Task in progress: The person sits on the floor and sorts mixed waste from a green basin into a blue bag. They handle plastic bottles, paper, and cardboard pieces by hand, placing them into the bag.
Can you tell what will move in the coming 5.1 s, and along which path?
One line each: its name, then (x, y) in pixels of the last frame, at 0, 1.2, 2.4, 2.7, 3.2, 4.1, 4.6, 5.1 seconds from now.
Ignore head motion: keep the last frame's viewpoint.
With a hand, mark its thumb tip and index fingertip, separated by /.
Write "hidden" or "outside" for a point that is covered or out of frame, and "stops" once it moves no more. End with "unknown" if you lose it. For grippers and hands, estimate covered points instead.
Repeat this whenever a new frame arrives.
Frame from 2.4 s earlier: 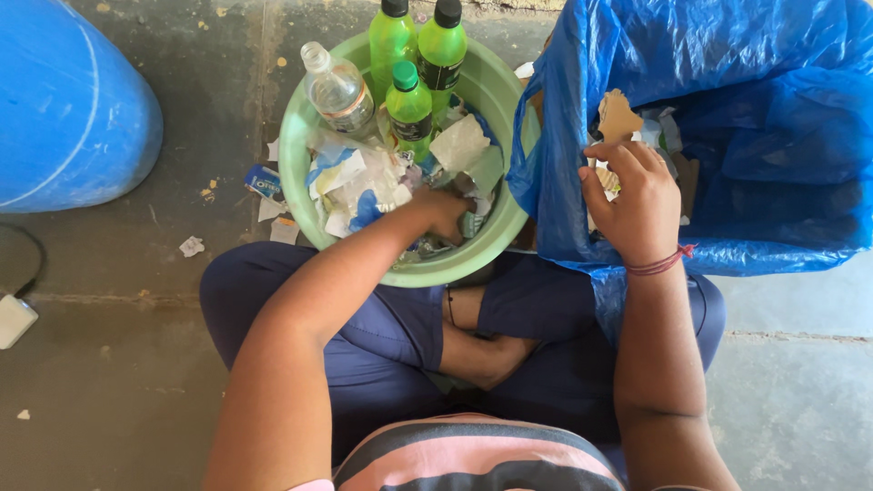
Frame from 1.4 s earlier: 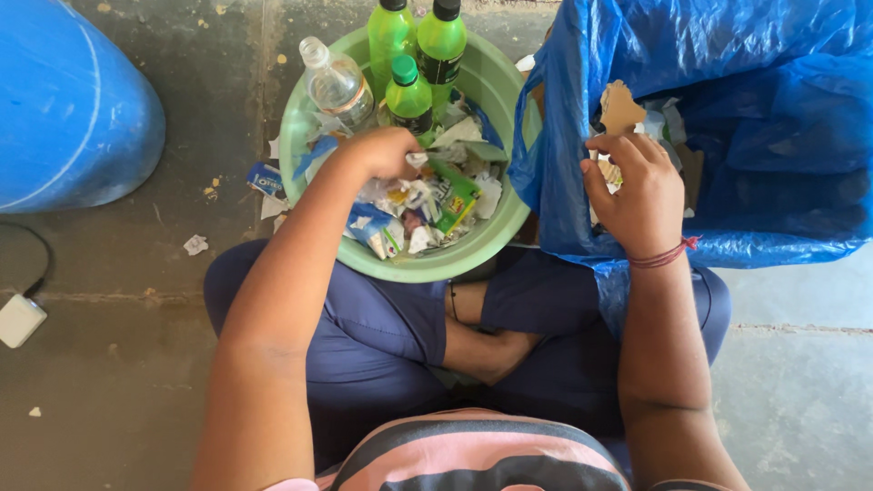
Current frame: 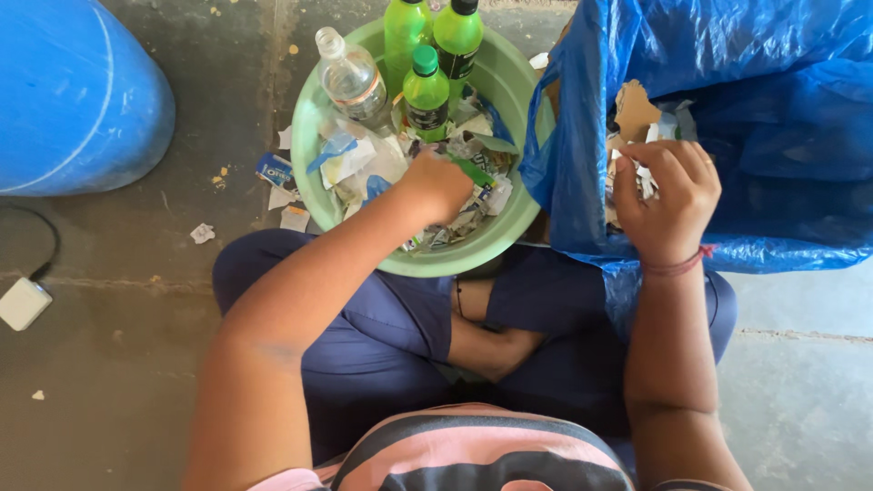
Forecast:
small white paper strip: hidden (463, 192) (486, 190) (545, 185) hidden hidden hidden hidden
green printed wrapper: (475, 169) (496, 159) (496, 159) (496, 159) (496, 159) (496, 159) (496, 159) hidden
left hand: (440, 205)/(443, 204) (451, 192)/(450, 182) (475, 183)/(490, 175) (448, 191)/(460, 186) (416, 214)/(410, 203) (458, 223)/(472, 219) (439, 207)/(437, 203) (449, 185)/(460, 173)
right hand: (620, 157)/(624, 160) (602, 158)/(607, 154) (496, 206)/(499, 200) (559, 199)/(562, 199) (651, 162)/(652, 165) (623, 159)/(635, 154) stops

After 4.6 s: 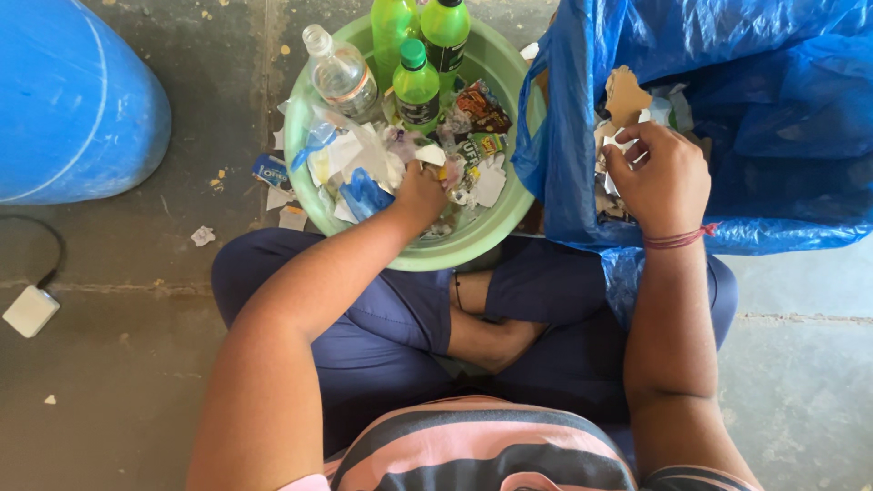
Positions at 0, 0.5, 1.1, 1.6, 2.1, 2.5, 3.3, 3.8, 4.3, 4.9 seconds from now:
small pale scrap: hidden hidden hidden (497, 182) (582, 172) hidden hidden hidden hidden hidden
small pale scrap: hidden hidden hidden hidden hidden hidden hidden (503, 186) (586, 146) hidden
left hand: (432, 202)/(431, 197) (440, 179)/(451, 166) (456, 204)/(464, 197) (495, 186)/(496, 180) (492, 197)/(492, 190) (451, 198)/(460, 196) (481, 168)/(478, 161) (499, 185)/(493, 178) (486, 176)/(491, 165) (444, 193)/(445, 191)
right hand: (608, 149)/(620, 141) (606, 149)/(619, 141) (607, 150)/(621, 143) (503, 207)/(512, 186) (604, 164)/(595, 169) (670, 138)/(677, 125) (616, 146)/(618, 146) (508, 194)/(523, 171) (600, 157)/(598, 166) (648, 131)/(662, 139)

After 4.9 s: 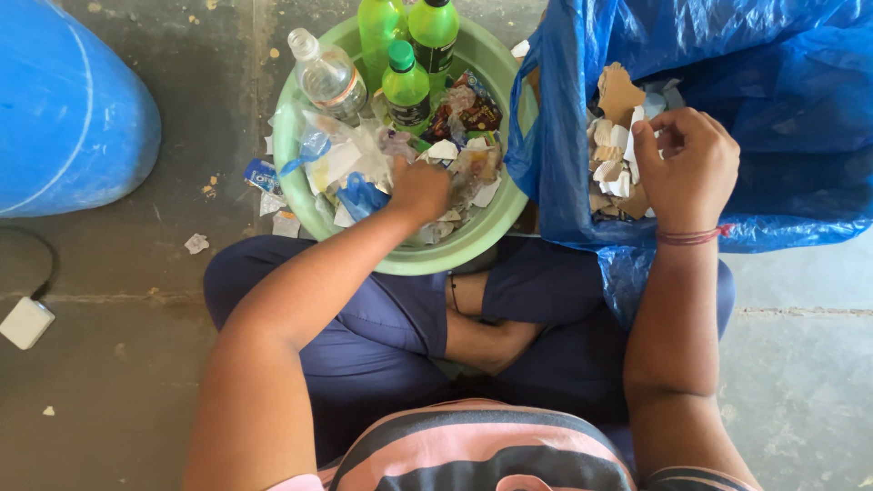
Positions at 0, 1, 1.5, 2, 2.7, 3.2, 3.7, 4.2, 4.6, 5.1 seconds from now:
left hand: (438, 192)/(439, 191) (437, 201)/(441, 195) (444, 204)/(454, 203) (452, 143)/(452, 141) (483, 178)/(487, 177) (445, 172)/(446, 168) (422, 163)/(428, 150) (451, 225)/(466, 212) (427, 203)/(428, 200) (436, 215)/(442, 207)
right hand: (640, 128)/(654, 136) (627, 133)/(639, 137) (625, 135)/(636, 137) (612, 130)/(616, 140) (487, 195)/(480, 189) (675, 153)/(653, 142) (664, 129)/(665, 122) (660, 127)/(660, 124) (661, 136)/(656, 127) (654, 128)/(654, 128)

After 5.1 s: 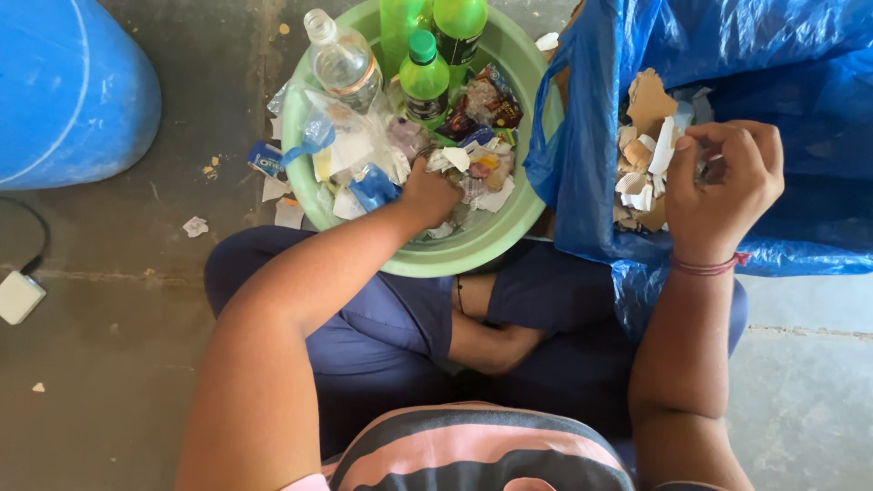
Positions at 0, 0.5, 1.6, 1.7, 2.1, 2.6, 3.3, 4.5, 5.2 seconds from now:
blue and silver wrapper: (372, 187) (372, 187) (372, 187) (372, 187) (372, 187) hidden hidden (359, 173) (382, 190)
left hand: (442, 212)/(449, 203) (446, 216)/(447, 209) (443, 215)/(446, 213) (443, 214)/(445, 213) (460, 206)/(454, 195) (477, 198)/(476, 203) (441, 193)/(466, 180) (419, 205)/(423, 197) (464, 207)/(479, 195)
right hand: (690, 141)/(690, 142) (684, 140)/(691, 139) (677, 147)/(681, 141) (677, 148)/(681, 142) (674, 152)/(672, 145) (485, 214)/(492, 201) (687, 163)/(678, 157) (648, 155)/(649, 152) (641, 157)/(644, 154)

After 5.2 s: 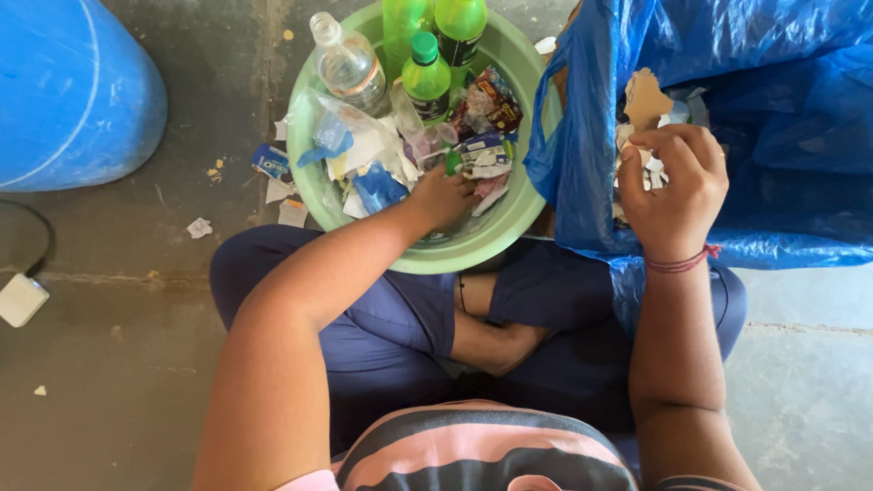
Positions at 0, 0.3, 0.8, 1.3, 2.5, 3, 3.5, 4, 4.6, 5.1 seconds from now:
green bottle with green cap: (426, 79) (426, 79) (426, 79) (426, 79) (485, 157) (784, 170) (753, 189) (783, 197) stops
clear plastic bottle: (349, 67) (349, 67) (349, 67) (349, 67) (349, 67) (349, 67) (349, 67) (349, 67) (382, 101) (501, 201)
clear plastic bag with blue strip: (344, 138) (344, 138) (344, 138) (344, 138) (344, 138) (344, 138) (344, 138) hidden hidden (407, 142)
left hand: (464, 208)/(478, 196) (460, 201)/(461, 200) (479, 201)/(475, 190) (438, 78)/(440, 28) (551, 280)/(574, 309) (546, 248)/(569, 265) (539, 227)/(563, 225) (366, 25)/outside (414, 87)/(389, 59) (507, 239)/(519, 197)
right hand: (634, 152)/(637, 149) (632, 152)/(635, 150) (628, 153)/(631, 148) (624, 150)/(630, 145) (551, 245)/(566, 219) (839, 179)/(870, 156) (807, 192)/(823, 174) (729, 154)/(729, 144) (541, 187)/(549, 167) (522, 230)/(508, 207)

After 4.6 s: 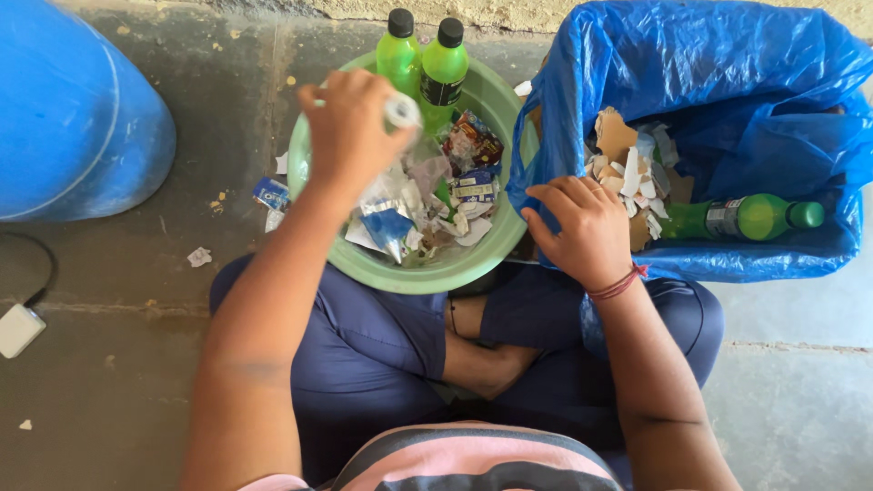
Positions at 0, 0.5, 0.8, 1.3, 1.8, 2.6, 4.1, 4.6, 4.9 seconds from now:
clear plastic bottle: (382, 136) (489, 222) (518, 204) (804, 139) (737, 158) (728, 166) (728, 175) stops
left hand: (411, 125)/(388, 101) (497, 259)/(507, 220) (496, 216)/(501, 165) (466, 164)/(458, 139) (467, 164)/(462, 141) (466, 167)/(465, 140) (450, 200)/(453, 195) (413, 197)/(404, 155) (418, 175)/(399, 150)
right hand: (526, 210)/(533, 192) (510, 249)/(496, 228) (549, 231)/(567, 200) (856, 195)/outside (781, 167)/(803, 165) (795, 185)/(816, 157) (556, 193)/(559, 183) stops

